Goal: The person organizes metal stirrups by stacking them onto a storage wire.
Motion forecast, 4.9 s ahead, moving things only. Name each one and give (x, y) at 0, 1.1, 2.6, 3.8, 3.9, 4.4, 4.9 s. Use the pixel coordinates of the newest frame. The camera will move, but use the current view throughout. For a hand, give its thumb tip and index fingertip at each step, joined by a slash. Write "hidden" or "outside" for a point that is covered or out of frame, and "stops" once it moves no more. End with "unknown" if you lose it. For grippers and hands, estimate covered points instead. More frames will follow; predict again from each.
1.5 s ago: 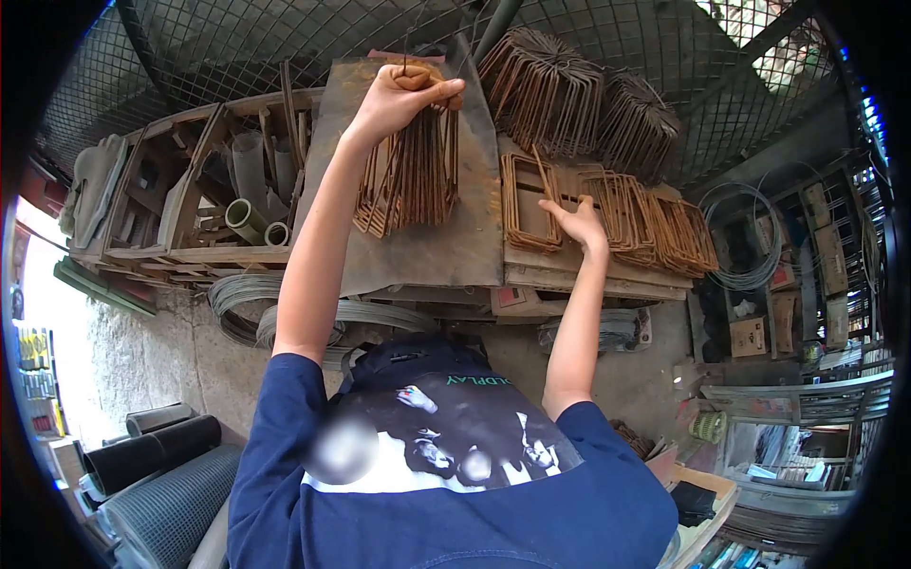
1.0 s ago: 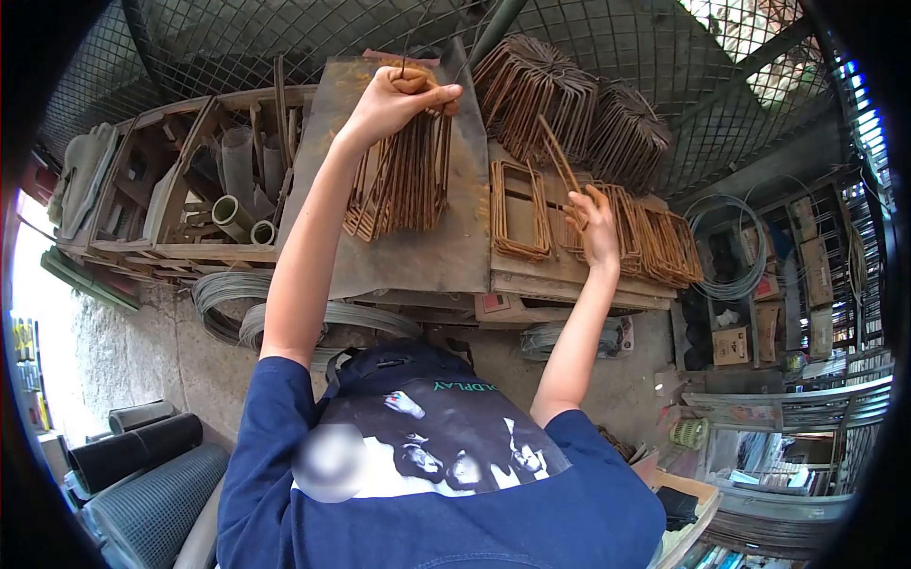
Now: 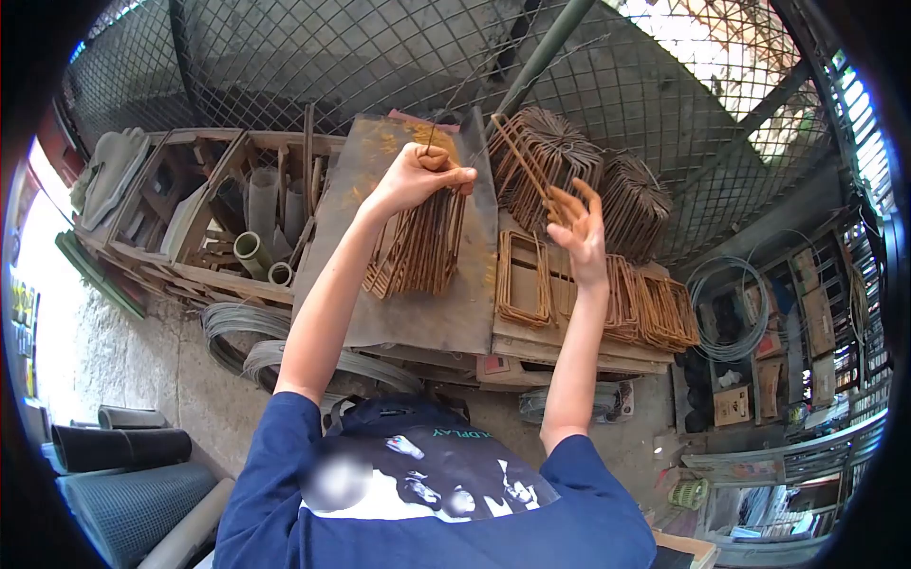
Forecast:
rusty rectangular stirrup: (528, 171) (481, 230) hidden hidden hidden hidden hidden
left hand: (473, 173)/(440, 183) (469, 152)/(457, 166) (476, 159)/(466, 182) (470, 157)/(467, 169) (465, 158)/(461, 171) (469, 159)/(465, 179) (468, 161)/(464, 179)
right hand: (551, 229)/(574, 178) (484, 287)/(528, 239) (537, 275)/(574, 270) (439, 238)/(463, 194) (464, 236)/(505, 199) (537, 281)/(564, 287) (534, 277)/(559, 284)

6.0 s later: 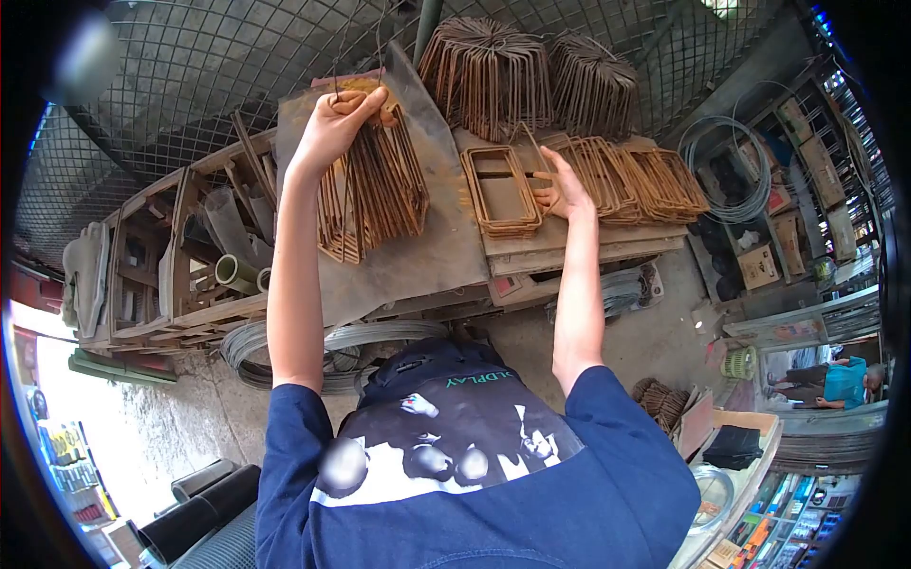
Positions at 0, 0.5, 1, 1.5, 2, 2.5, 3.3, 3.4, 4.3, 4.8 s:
rusty rectangular stirrup: (538, 168) (516, 178) (515, 177) (519, 157) outside (449, 99) (442, 154) (441, 157) hidden hidden
rusty rectangular stirrup: hidden hidden hidden hidden hidden hidden hidden hidden (496, 188) (519, 141)
left hand: (382, 92)/(387, 109) (386, 95)/(391, 108) (387, 94)/(391, 112) (388, 97)/(357, 129) (395, 106)/(343, 128) (392, 103)/(392, 112) (400, 106)/(388, 117) (400, 104)/(388, 116) (403, 104)/(390, 126) (399, 107)/(364, 134)
right hand: (547, 148)/(539, 167) (505, 172)/(529, 172) (503, 178)/(542, 171) (508, 167)/(552, 153) outside (446, 143)/(473, 88) (426, 203)/(472, 139) (423, 206)/(470, 144) (480, 199)/(526, 169) (514, 160)/(556, 143)

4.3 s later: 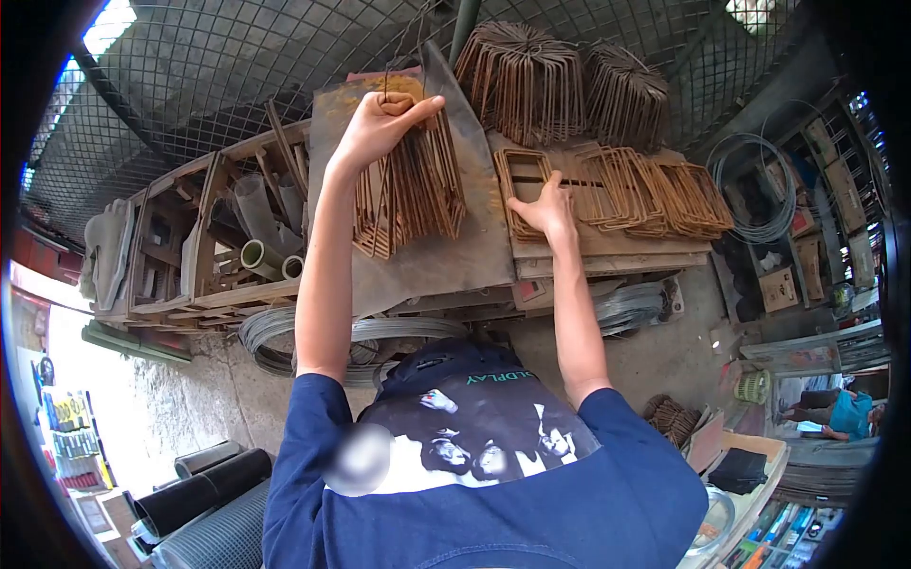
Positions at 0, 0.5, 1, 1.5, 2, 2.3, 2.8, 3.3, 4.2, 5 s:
rusty rectangular stirrup: (527, 192) (552, 147) outside (486, 94) (472, 149) (474, 167) hidden hidden hidden hidden
rusty rectangular stirrup: hidden hidden (529, 192) (529, 192) (529, 192) (529, 192) (530, 191) (531, 192) (582, 97) (498, 79)
left hand: (442, 103)/(427, 123) (438, 106)/(402, 130) (444, 121)/(390, 133) (440, 112)/(418, 132) (436, 104)/(421, 122) (438, 99)/(428, 118) (440, 98)/(438, 116) (439, 100)/(436, 122) (440, 106)/(397, 132) (439, 104)/(410, 140)
right hand: (510, 202)/(557, 175) (546, 165)/(587, 151) outside (522, 163)/(533, 88) (496, 207)/(520, 131) (479, 227)/(506, 153) (509, 212)/(556, 182) (524, 210)/(569, 173) (587, 129)/(608, 107) (527, 125)/(551, 74)

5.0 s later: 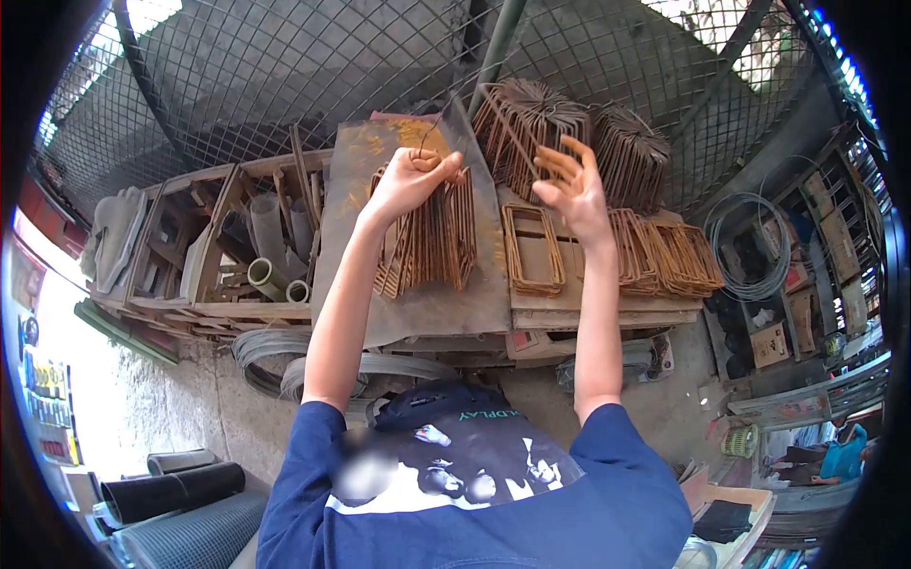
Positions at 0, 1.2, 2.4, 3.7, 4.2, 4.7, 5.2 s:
bundle of rusty stirrups on a wire: (427, 232) (432, 231) (423, 222) (405, 227) (387, 218) stops
rusty rectangular stirrup: (515, 139) (487, 219) (468, 214) hidden hidden hidden hidden
left hand: (460, 158)/(430, 187) (462, 153)/(453, 165) (445, 134)/(451, 139) (433, 118)/(438, 151) (401, 242)/(341, 198) (400, 239)/(342, 209) (401, 236)/(341, 211)
right hand: (537, 186)/(563, 138) (496, 262)/(539, 205) (445, 259)/(474, 198) (429, 104)/(415, 95) (411, 87)/(435, 133) (409, 72)/(440, 118) (409, 99)/(437, 137)

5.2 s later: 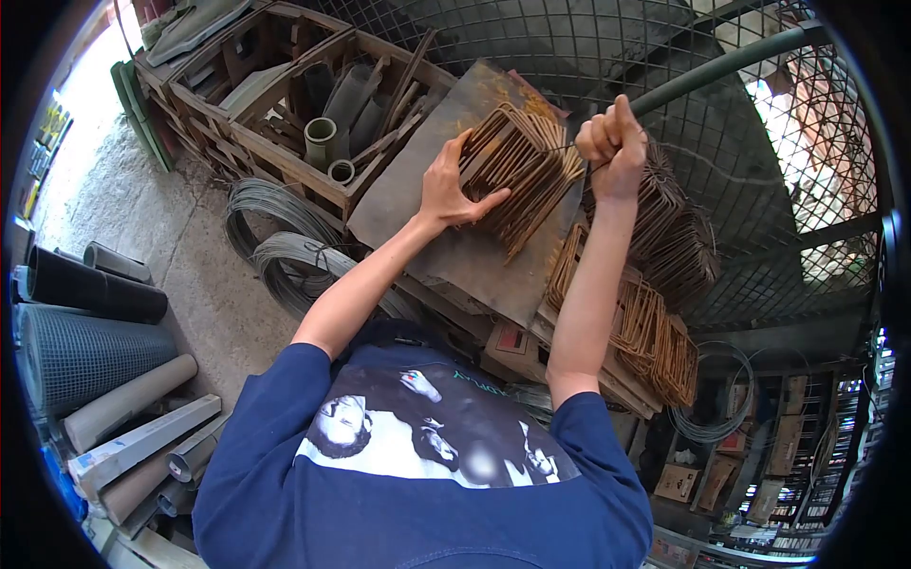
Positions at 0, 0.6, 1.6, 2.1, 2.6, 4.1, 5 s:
bundle of rusty stirrups on a wire: (522, 171) (533, 163) (531, 187) (535, 194) (531, 197) (543, 200) (537, 173)
left hand: (506, 189)/(470, 130) (519, 177)/(483, 119) (565, 174)/(543, 183) (560, 177)/(534, 187) (554, 146)/(529, 167) (573, 129)/(555, 126) (575, 88)/(561, 102)
right hand: (629, 100)/(621, 142) (664, 82)/(641, 127) (629, 122)/(612, 155) (636, 115)/(629, 164) (641, 145)/(606, 151) (671, 140)/(634, 169) (661, 104)/(626, 137)

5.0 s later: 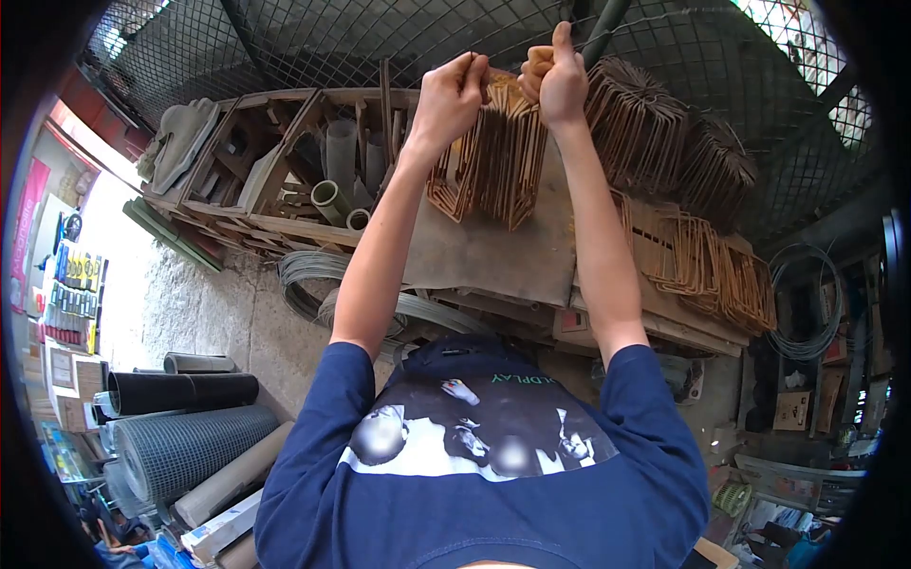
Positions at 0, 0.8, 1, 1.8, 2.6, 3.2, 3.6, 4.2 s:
bundle of rusty stirrups on a wire: (491, 156) (479, 196) (484, 194) (478, 193) (485, 188) stops
rusty rectangular stirrup: hidden hidden hidden hidden (605, 226) (607, 230) (640, 183) (737, 58)
left hand: (483, 59)/(483, 79) (464, 62)/(470, 93) (458, 58)/(475, 87) (529, 126)/(519, 126) (527, 111)/(498, 124) (529, 115)/(498, 124) (529, 114)/(497, 124) (535, 127)/(501, 135)
right hand: (570, 25)/(558, 78) (559, 22)/(546, 87) (558, 21)/(542, 81) (562, 15)/(547, 77) (586, 227)/(622, 226) (597, 240)/(636, 230) (639, 226)/(666, 211) (737, 106)/(760, 90)

